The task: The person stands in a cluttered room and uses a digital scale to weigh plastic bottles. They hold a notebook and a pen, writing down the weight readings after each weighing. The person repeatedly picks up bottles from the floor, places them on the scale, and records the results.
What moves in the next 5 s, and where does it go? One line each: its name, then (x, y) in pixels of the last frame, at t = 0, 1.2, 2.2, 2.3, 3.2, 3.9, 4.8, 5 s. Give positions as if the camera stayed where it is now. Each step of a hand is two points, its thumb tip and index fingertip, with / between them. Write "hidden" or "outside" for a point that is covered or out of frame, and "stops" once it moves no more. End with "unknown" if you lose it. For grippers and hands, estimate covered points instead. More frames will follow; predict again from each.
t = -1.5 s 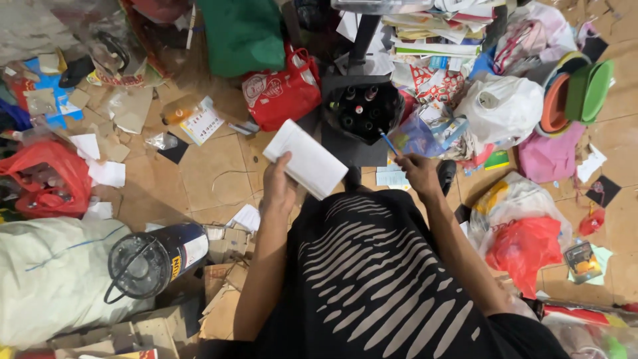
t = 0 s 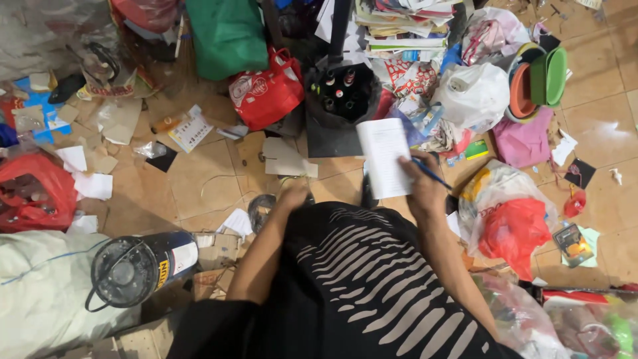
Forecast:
small white notebook: (385, 158) (401, 85) (385, 61) (387, 60) (378, 64) (376, 71) stops
blue pencil: (431, 174) (458, 125) (439, 117) (440, 115) (430, 112) (431, 120) (429, 124) (429, 126)
left hand: (314, 185)/(308, 177) (381, 91)/(386, 69) (366, 83)/(370, 56) (369, 81)/(374, 59) (361, 79)/(367, 59) (359, 87)/(364, 69) stops
right hand: (399, 162)/(405, 154) (432, 87)/(434, 81) (386, 83)/(404, 74) (387, 82)/(407, 72) (380, 81)/(397, 77) (381, 88)/(397, 80) (381, 91)/(401, 79) (378, 93)/(398, 81)

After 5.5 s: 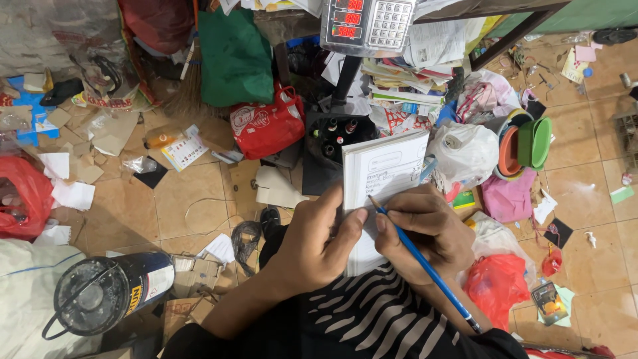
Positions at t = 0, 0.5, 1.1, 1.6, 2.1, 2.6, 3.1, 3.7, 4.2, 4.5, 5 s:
small white notebook: (382, 199) (383, 200) (384, 200) (382, 204) (379, 208) (369, 196) (389, 192) (368, 203) (348, 164) (330, 147) (298, 144)
blue pencil: (425, 264) (429, 267) (428, 267) (431, 272) (436, 273) (462, 221) (487, 207) (534, 185) (432, 206) (408, 203) (399, 186)
left hand: (364, 215)/(368, 194) (364, 214)/(369, 193) (365, 218)/(371, 192) (363, 221)/(371, 192) (360, 224)/(369, 198) (346, 197)/(355, 165) (396, 190)/(377, 173) (371, 190)/(353, 175) (356, 160)/(346, 135) (337, 147)/(329, 116) (298, 137)/(289, 124)
right hand: (379, 214)/(400, 215) (381, 217)/(401, 220) (383, 219)/(402, 218) (383, 225)/(404, 226) (386, 227)/(404, 228) (430, 191)/(439, 177) (435, 191)/(451, 172) (489, 165)/(482, 160) (383, 165)/(391, 153) (362, 161)/(377, 146) (357, 142)/(368, 134)

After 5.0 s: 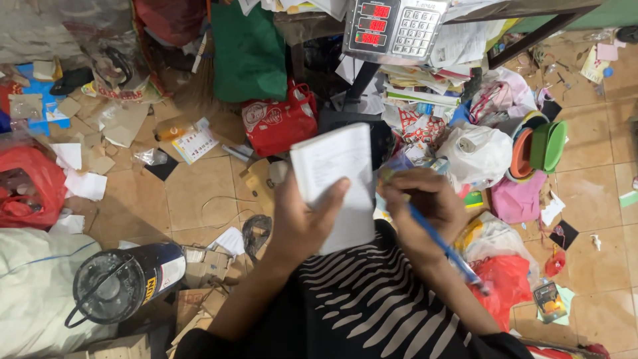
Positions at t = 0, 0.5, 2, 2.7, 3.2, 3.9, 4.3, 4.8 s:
small white notebook: (336, 187) (353, 196) (342, 210) (334, 208) (335, 207) (339, 207) (340, 210) (336, 211)
blue pencil: (436, 237) (434, 249) (417, 265) (411, 261) (417, 257) (421, 259) stops
left hand: (337, 182)/(326, 165) (362, 195)/(351, 166) (350, 211)/(338, 175) (343, 209)/(335, 178) (344, 208)/(336, 175) (348, 208)/(340, 175) (349, 213)/(341, 178) (345, 213)/(337, 177)
right hand: (395, 189)/(407, 183) (384, 203)/(399, 192) (370, 213)/(384, 210) (366, 211)/(380, 209) (372, 208)/(385, 205) (375, 210)/(387, 208) (381, 210)/(393, 210) (384, 210)/(395, 211)

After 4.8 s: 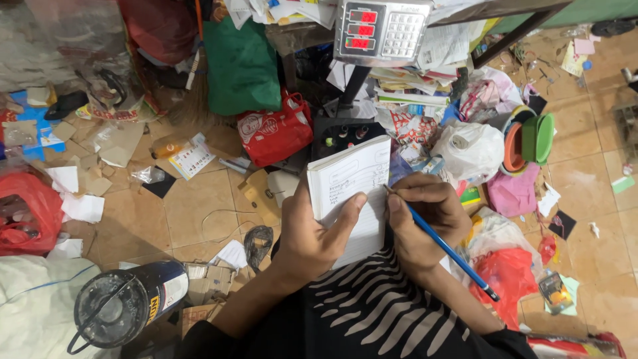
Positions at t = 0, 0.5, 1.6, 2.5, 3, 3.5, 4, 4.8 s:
small white notebook: (351, 199) (350, 202) (373, 199) (275, 355) (269, 355) (99, 248) (244, 332) (194, 349)
blue pencil: (442, 243) (443, 244) (503, 251) (401, 149) (355, 140) (354, 148) (365, 148) (323, 149)
black plastic bag of bottles: (348, 136) (348, 136) (348, 136) (348, 136) (347, 136) (346, 148) (343, 151) (295, 175)
left hand: (360, 200)/(349, 166) (362, 203)/(352, 173) (384, 200)/(370, 171) (269, 346)/outside (272, 341)/outside (96, 240)/(75, 256) (236, 326)/(221, 350) (183, 348)/outside
right hand: (396, 198)/(407, 198) (397, 201)/(409, 198) (459, 203)/(459, 204) (396, 163)/(394, 165) (338, 148)/(353, 149) (345, 154)/(355, 157) (355, 159)/(371, 153) (324, 165)/(321, 159)

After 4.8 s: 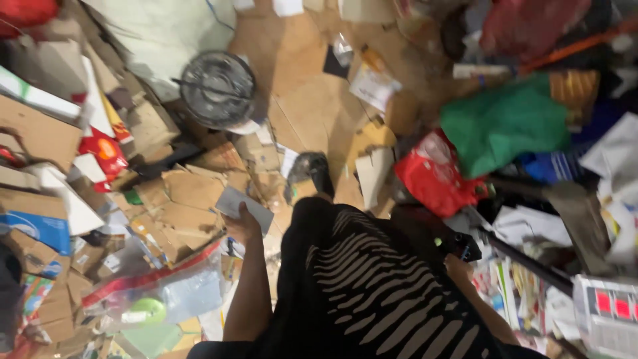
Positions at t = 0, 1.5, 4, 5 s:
small white notebook: (244, 209) (173, 31) outside (216, 13)
blue pencil: (464, 251) outside hidden outside
black plastic bag of bottles: (434, 239) outside outside outside
left hand: (243, 202)/(221, 209) (167, 14)/(160, 41) outside (201, 8)/(208, 30)
right hand: (446, 256)/(450, 249) outside outside outside

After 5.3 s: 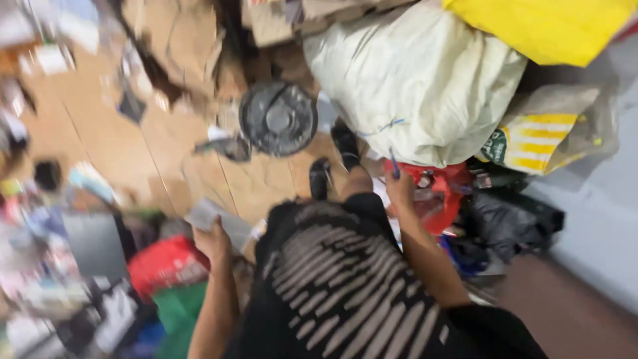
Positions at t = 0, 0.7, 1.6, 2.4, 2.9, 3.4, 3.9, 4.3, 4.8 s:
small white notebook: (219, 223) (230, 302) (153, 254) (186, 267) (218, 278) (158, 328) (174, 281) (121, 270) (112, 286)
blue pencil: (394, 166) (318, 110) (328, 180) (235, 95) (173, 123) (77, 218) (10, 241) (14, 267) (40, 257)
left hand: (217, 217)/(202, 217) (227, 298)/(213, 308) (148, 252)/(145, 256) (186, 267)/(188, 276) (215, 275)/(223, 284) (151, 332)/(165, 330) (169, 285)/(185, 288) (118, 278)/(136, 278) (109, 293)/(128, 292)
right hand: (389, 171)/(393, 176) (319, 128)/(319, 132) (320, 190)/(323, 193) (237, 106)/(246, 109) (180, 129)/(191, 128) (84, 215)/(93, 209) (11, 235)/(18, 230) (7, 264)/(13, 259) (28, 257)/(35, 247)

